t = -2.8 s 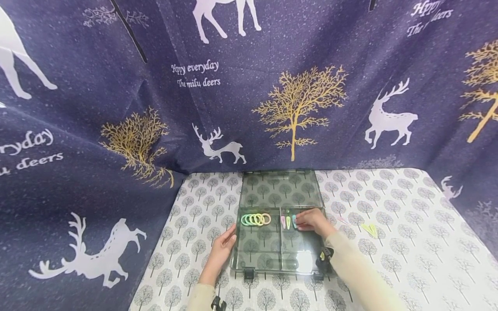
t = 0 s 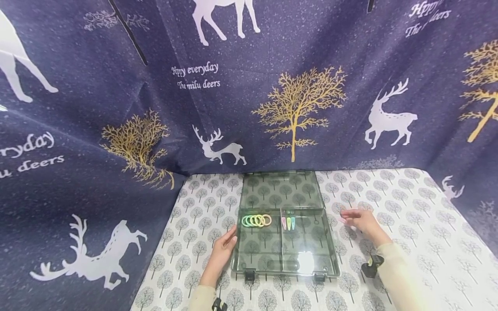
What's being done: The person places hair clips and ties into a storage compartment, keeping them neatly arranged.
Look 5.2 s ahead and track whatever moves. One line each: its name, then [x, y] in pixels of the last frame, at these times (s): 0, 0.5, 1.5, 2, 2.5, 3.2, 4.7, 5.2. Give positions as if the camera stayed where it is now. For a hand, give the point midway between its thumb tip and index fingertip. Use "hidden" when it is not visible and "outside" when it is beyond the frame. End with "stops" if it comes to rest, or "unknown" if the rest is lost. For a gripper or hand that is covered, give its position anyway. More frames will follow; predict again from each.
pink hair clip: [343, 220] [343, 220] [327, 204] [314, 207] [302, 214] [298, 220] stops
right hand: [344, 219] [344, 222] [328, 203] [315, 206] [303, 215] [299, 222] [300, 219] [318, 205]

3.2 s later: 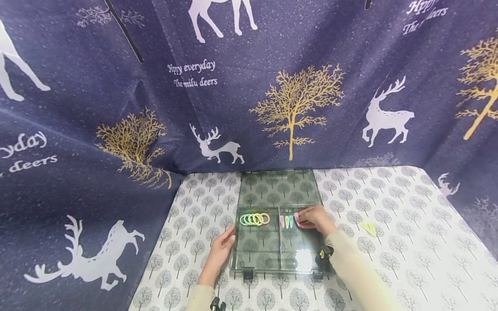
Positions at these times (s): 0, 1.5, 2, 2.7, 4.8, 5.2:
yellow hair clip: [372, 228] [372, 228] [372, 228] [372, 228] [334, 205] [313, 207]
right hand: [297, 220] [298, 218] [316, 203] [359, 209] [336, 204] [313, 206]

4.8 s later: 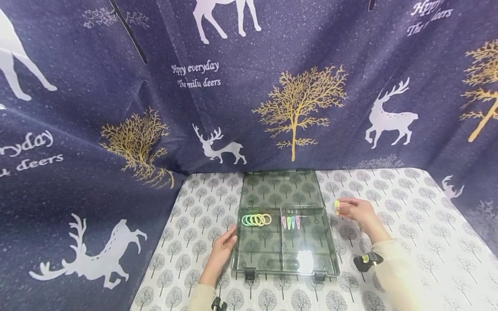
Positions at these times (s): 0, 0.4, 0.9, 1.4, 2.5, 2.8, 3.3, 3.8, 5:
yellow hair clip: [337, 206] [315, 208] [297, 222] [289, 232] [284, 236] stops
right hand: [338, 205] [315, 207] [297, 222] [289, 233] [286, 239] [287, 237] [302, 221] [343, 211] [370, 230]

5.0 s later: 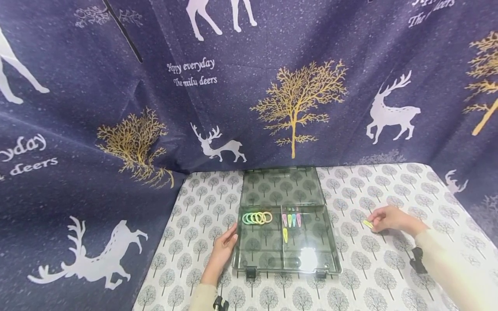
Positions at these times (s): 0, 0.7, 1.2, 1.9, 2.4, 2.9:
yellow hair clip: [369, 225] [362, 217] [344, 210] [310, 212] [296, 225] hidden
right hand: [372, 227] [365, 221] [347, 213] [310, 213] [297, 227] unknown

